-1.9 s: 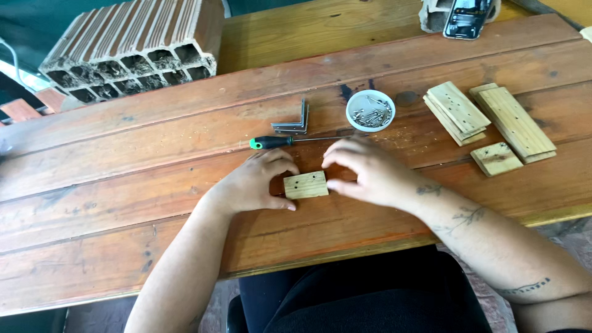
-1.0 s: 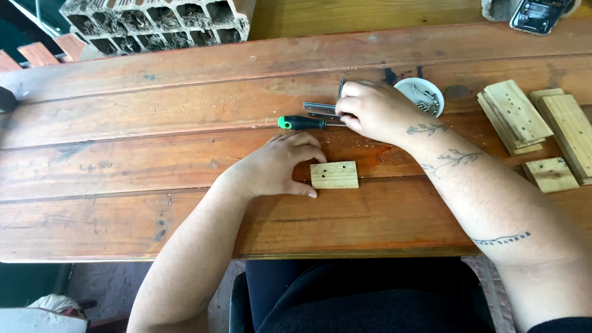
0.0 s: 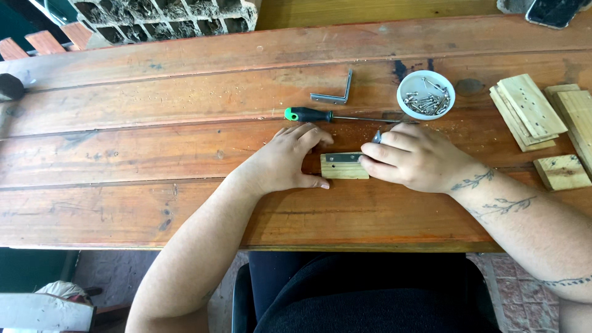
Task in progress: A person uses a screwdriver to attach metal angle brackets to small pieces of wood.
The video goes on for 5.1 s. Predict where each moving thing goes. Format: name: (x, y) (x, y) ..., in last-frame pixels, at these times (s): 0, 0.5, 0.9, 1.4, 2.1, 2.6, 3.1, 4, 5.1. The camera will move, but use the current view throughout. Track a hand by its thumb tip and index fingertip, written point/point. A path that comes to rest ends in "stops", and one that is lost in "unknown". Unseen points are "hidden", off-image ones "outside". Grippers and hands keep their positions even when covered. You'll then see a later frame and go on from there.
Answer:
small drilled wood block: (344, 167) (355, 178) (360, 188) (363, 193) stops
metal angle bracket: (354, 157) (367, 172) (375, 182) stops
left hand: (327, 192)/(330, 142) (339, 202)/(344, 162) (343, 216)/(348, 175) (346, 222)/(352, 181) (350, 208)/(354, 180) (352, 206)/(355, 183) (352, 204)/(357, 183) (348, 196)/(352, 182) (347, 195)/(352, 182)
right hand: (367, 163)/(368, 162) (384, 184)/(378, 156) (382, 184)/(376, 175) (383, 190)/(378, 181) (381, 191)/(384, 181) (381, 190)/(384, 182) (381, 192)/(384, 184) (386, 193)/(384, 183) (387, 193)/(383, 184)

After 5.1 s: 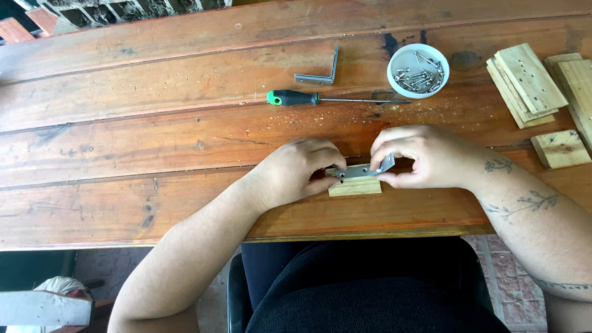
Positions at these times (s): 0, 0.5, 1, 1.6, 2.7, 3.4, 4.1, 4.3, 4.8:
small drilled wood block: (354, 180) (354, 180) (355, 179) (355, 178) (355, 179) (343, 187) (342, 187) (343, 187) (353, 179)
metal angle bracket: (367, 170) (367, 170) (369, 169) (369, 168) (370, 169) (350, 170) (331, 171) (330, 171) (368, 169)
small metal screw: hidden hidden hidden (406, 77) (378, 111) hidden hidden hidden (342, 173)
right hand: (379, 178)/(374, 169) (381, 179)/(374, 168) (430, 95)/(422, 80) (413, 80)/(413, 82) (378, 121)/(394, 118) (350, 168)/(357, 178) (340, 173)/(355, 179) (344, 177)/(348, 179) (321, 108)/(325, 92)

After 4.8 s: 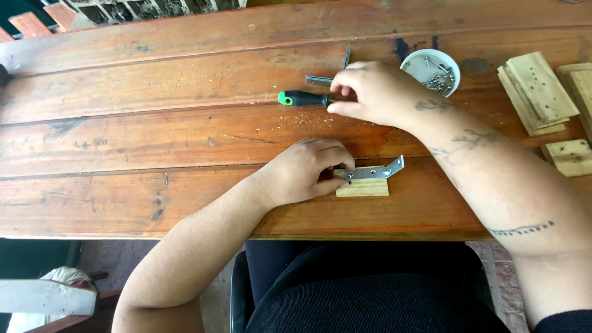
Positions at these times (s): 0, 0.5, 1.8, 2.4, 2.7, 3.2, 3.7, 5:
green and black screwdriver: (324, 100) (425, 36) (381, 106) (367, 116) (393, 105) (376, 114) (375, 115) (378, 122)
right hand: (332, 109)/(336, 94) (415, 43)/(421, 37) (374, 105)/(400, 7) (347, 109)/(358, 34) (352, 87)/(383, 53) (342, 114)/(361, 57) (372, 95)/(337, 22) (375, 102)/(332, 47)

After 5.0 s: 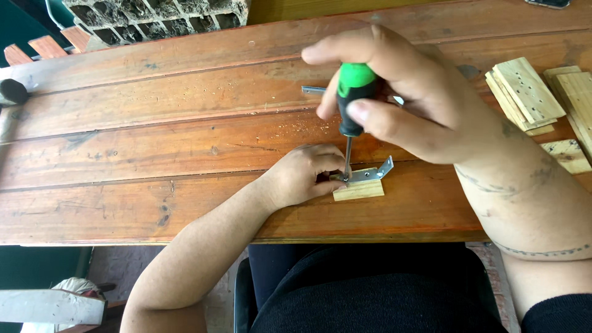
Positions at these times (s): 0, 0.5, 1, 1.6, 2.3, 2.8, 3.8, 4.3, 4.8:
small drilled wood block: (357, 184) (358, 185) (357, 185) (357, 185) (357, 185) (357, 189) (359, 180) (354, 167) (354, 167)
metal angle bracket: (371, 174) (372, 175) (372, 176) (373, 176) (373, 177) (375, 183) (375, 171) (367, 156) (367, 156)
green and black screwdriver: (352, 122) (363, 104) (353, 111) (355, 122) (349, 111) (358, 116) (359, 100) (357, 88) (352, 90)
small metal screw: (346, 178) (347, 178) (346, 180) (348, 180) (347, 180) (350, 180) (352, 172) (345, 161) (344, 162)
left hand: (346, 186)/(347, 176) (345, 186)/(345, 178) (346, 206)/(348, 180) (347, 205)/(349, 179) (347, 205)/(352, 177) (343, 209)/(351, 176) (349, 198)/(353, 168) (346, 190)/(346, 154) (343, 184)/(341, 159)
right hand: (353, 106)/(313, 59) (333, 80)/(337, 33) (322, 122)/(331, 51) (338, 101)/(348, 73) (329, 112)/(323, 51) (327, 119)/(331, 72) (328, 92)/(347, 32) (335, 72)/(335, 20) (331, 80)/(344, 22)

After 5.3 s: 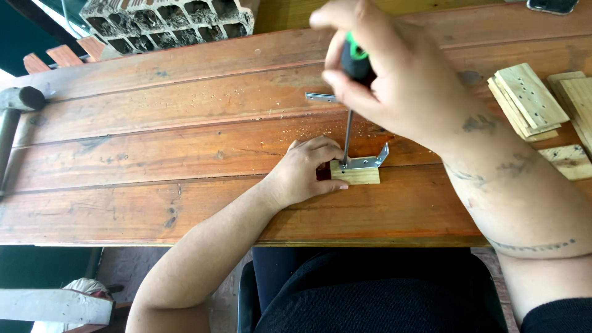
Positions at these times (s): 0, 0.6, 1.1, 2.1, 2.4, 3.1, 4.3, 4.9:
green and black screwdriver: (354, 85) (342, 93) (350, 102) (354, 88) (340, 97) (342, 102) (342, 96) (343, 101)
left hand: (346, 188)/(347, 163) (346, 187)/(346, 163) (342, 177)/(343, 161) (338, 168)/(335, 165) (337, 166)/(335, 163) (338, 165)/(337, 162) stops
right hand: (328, 73)/(319, 23) (325, 71)/(325, 24) (352, 68)/(319, 30) (315, 43)/(344, 42) (338, 56)/(314, 43) (303, 72)/(319, 50) (351, 40)/(320, 39) (331, 63)/(331, 50)

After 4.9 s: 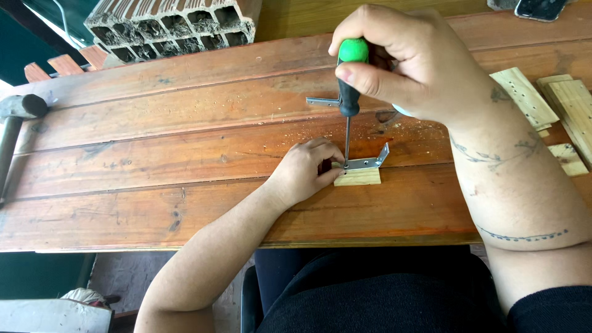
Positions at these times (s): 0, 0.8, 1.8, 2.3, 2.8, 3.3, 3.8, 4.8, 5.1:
green and black screwdriver: (349, 105) (354, 108) (353, 107) (358, 103) (366, 111) (367, 110) (355, 109) (352, 123) (347, 117)
small metal screw: (346, 166) (347, 164) (346, 167) (345, 167) (349, 167) (360, 166) (353, 165) (352, 169) (351, 173)
left hand: (340, 170)/(340, 163) (344, 194)/(343, 165) (344, 190)/(343, 165) (344, 189)/(341, 164) (345, 189)/(343, 165) (348, 190)/(344, 165) (343, 189)/(341, 164) stops
right hand: (337, 70)/(337, 57) (334, 77)/(330, 74) (357, 73)/(329, 70) (327, 87)/(371, 60) (377, 74)/(348, 78) (349, 64)/(331, 80) (323, 84)/(353, 71) (332, 82)/(313, 97) (338, 109)/(346, 82)

